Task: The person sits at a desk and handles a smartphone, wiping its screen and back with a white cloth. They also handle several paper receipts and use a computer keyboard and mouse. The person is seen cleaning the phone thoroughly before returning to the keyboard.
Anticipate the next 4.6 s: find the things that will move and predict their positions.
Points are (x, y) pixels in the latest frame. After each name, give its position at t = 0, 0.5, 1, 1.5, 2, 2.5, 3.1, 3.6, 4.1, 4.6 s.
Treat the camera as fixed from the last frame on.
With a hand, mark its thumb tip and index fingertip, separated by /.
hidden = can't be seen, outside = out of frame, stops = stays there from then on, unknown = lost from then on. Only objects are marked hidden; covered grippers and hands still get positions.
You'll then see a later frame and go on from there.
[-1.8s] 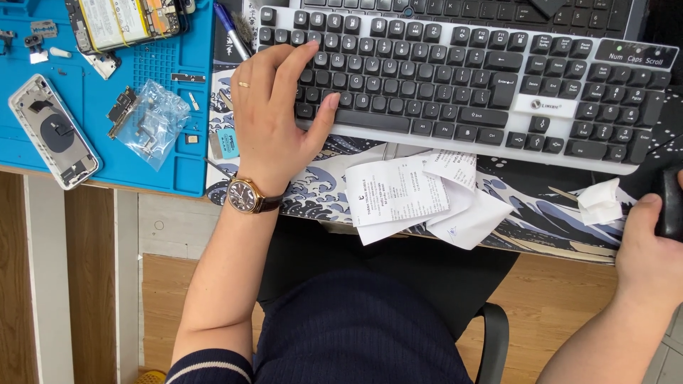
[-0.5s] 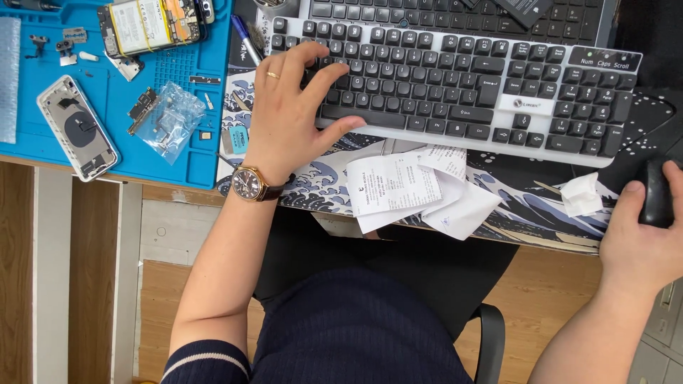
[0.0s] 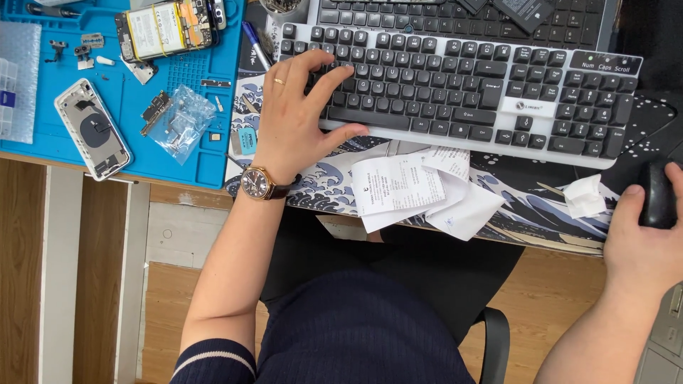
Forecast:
black computer mouse: (658, 194) (659, 194) (669, 190) (680, 186) (682, 186) (679, 186) (679, 183) (673, 187) (665, 192) (661, 193)
left hand: (370, 127)/(347, 70) (369, 124)/(348, 74) (394, 132)/(389, 61) (405, 133)/(403, 50) unknown

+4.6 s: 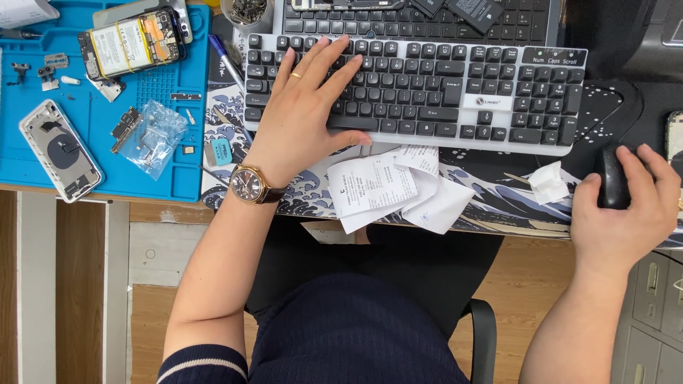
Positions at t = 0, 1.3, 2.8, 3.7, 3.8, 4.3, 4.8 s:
right hand: (601, 176)/(623, 150) (612, 168)/(634, 146) (602, 175)/(633, 149) (590, 183)/(607, 158) (592, 182)/(610, 157) (601, 175)/(624, 151) (608, 168)/(636, 146)

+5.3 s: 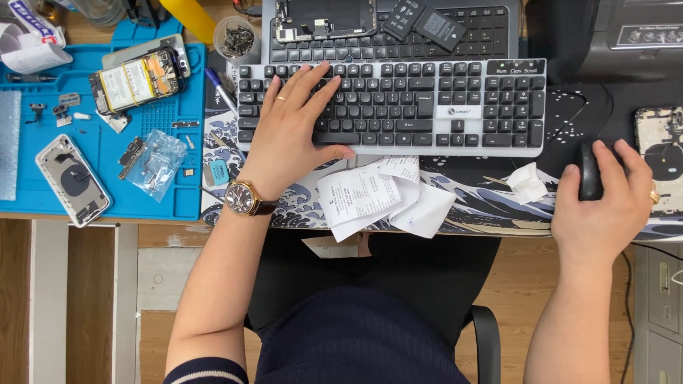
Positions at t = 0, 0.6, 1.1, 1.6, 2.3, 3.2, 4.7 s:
right hand: (577, 167)/(598, 145) (572, 175)/(586, 153) (572, 175)/(587, 153) (571, 171)/(589, 149) (569, 176)/(584, 154) (567, 170)/(582, 148) (573, 169)/(593, 143)

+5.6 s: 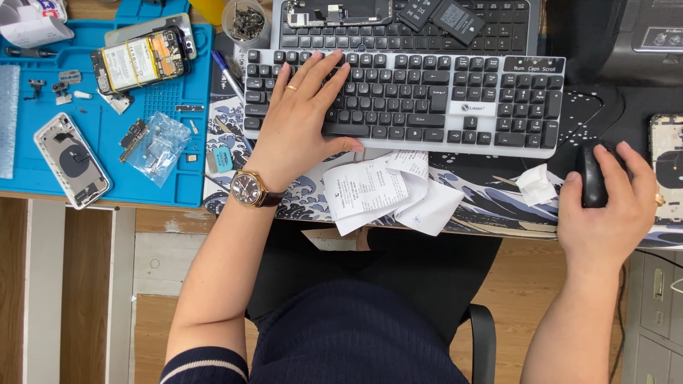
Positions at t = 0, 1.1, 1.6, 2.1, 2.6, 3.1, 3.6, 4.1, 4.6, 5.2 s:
black computer mouse: (594, 176) (578, 186) (576, 187) (578, 185) (583, 182) (591, 173) stops
right hand: (580, 173)/(598, 150) (566, 190)/(579, 165) (565, 187)/(577, 164) (566, 187)/(577, 162) (572, 182)/(585, 158) (576, 174)/(595, 150) (574, 171)/(596, 149) (573, 174)/(595, 149) (571, 176)/(589, 152) (574, 177)/(599, 150)

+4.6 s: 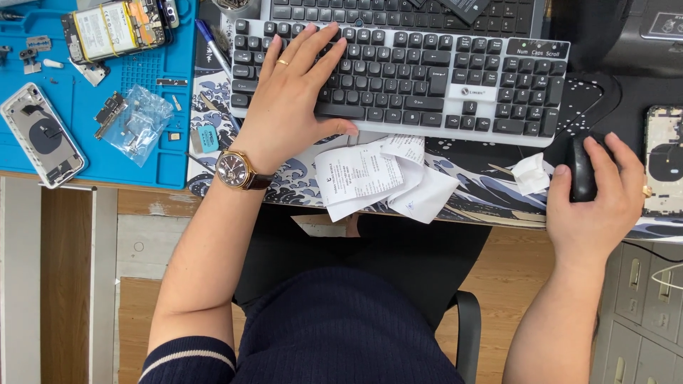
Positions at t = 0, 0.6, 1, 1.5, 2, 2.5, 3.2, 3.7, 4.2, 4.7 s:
right hand: (569, 166)/(589, 141) (572, 167)/(600, 140) (577, 165)/(605, 141) (572, 172)/(601, 149) (570, 172)/(585, 147) (570, 172)/(585, 147) (576, 164)/(595, 140) (573, 164)/(594, 140) (562, 165)/(580, 143) (572, 165)/(591, 141)

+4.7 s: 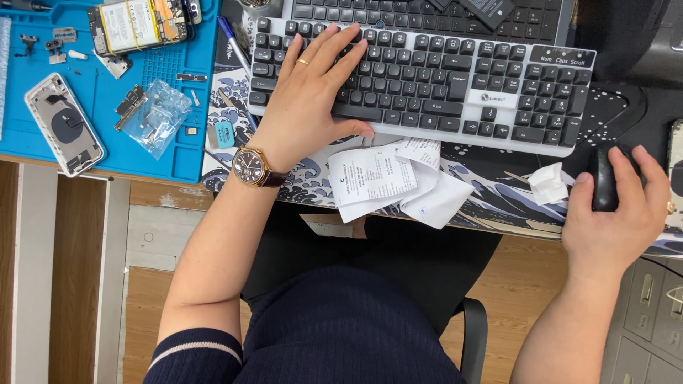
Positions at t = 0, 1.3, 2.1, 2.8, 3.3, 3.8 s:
left hand: (373, 132)/(365, 42) (373, 130)/(368, 40) (340, 159)/(322, 98) (316, 171)/(299, 138) (314, 168)/(295, 143) (312, 165)/(294, 145)
right hand: (592, 176)/(614, 152) (590, 181)/(609, 159) (584, 173)/(606, 151) (582, 179)/(600, 158) (584, 183)/(600, 161) (586, 182)/(606, 160)

